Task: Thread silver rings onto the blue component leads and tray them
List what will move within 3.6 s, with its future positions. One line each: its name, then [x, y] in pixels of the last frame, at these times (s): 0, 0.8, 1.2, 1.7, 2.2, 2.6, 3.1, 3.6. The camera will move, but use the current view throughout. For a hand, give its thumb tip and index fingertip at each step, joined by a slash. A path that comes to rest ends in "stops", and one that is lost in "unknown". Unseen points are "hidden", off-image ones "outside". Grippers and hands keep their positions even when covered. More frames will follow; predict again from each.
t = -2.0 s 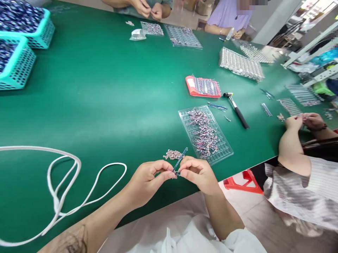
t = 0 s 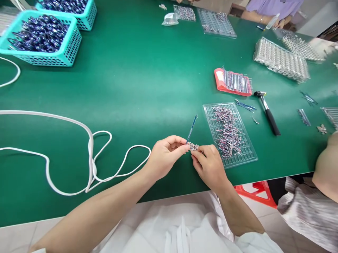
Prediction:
blue component with thin leads: [192, 128] [196, 139] [201, 156] [196, 150] [194, 144] [196, 145] [198, 147] [199, 148]
left hand: [192, 147]/[187, 146] [194, 152]/[192, 154] [199, 163]/[197, 165] [202, 160]/[197, 162] [199, 157]/[194, 158] [198, 158]/[194, 159] [194, 157]/[192, 160] [194, 156]/[192, 160]
right hand: [195, 155]/[191, 154] [203, 158]/[200, 159] [207, 159]/[205, 158] [207, 157]/[206, 156] [205, 160]/[205, 160] [204, 161]/[204, 162] stops

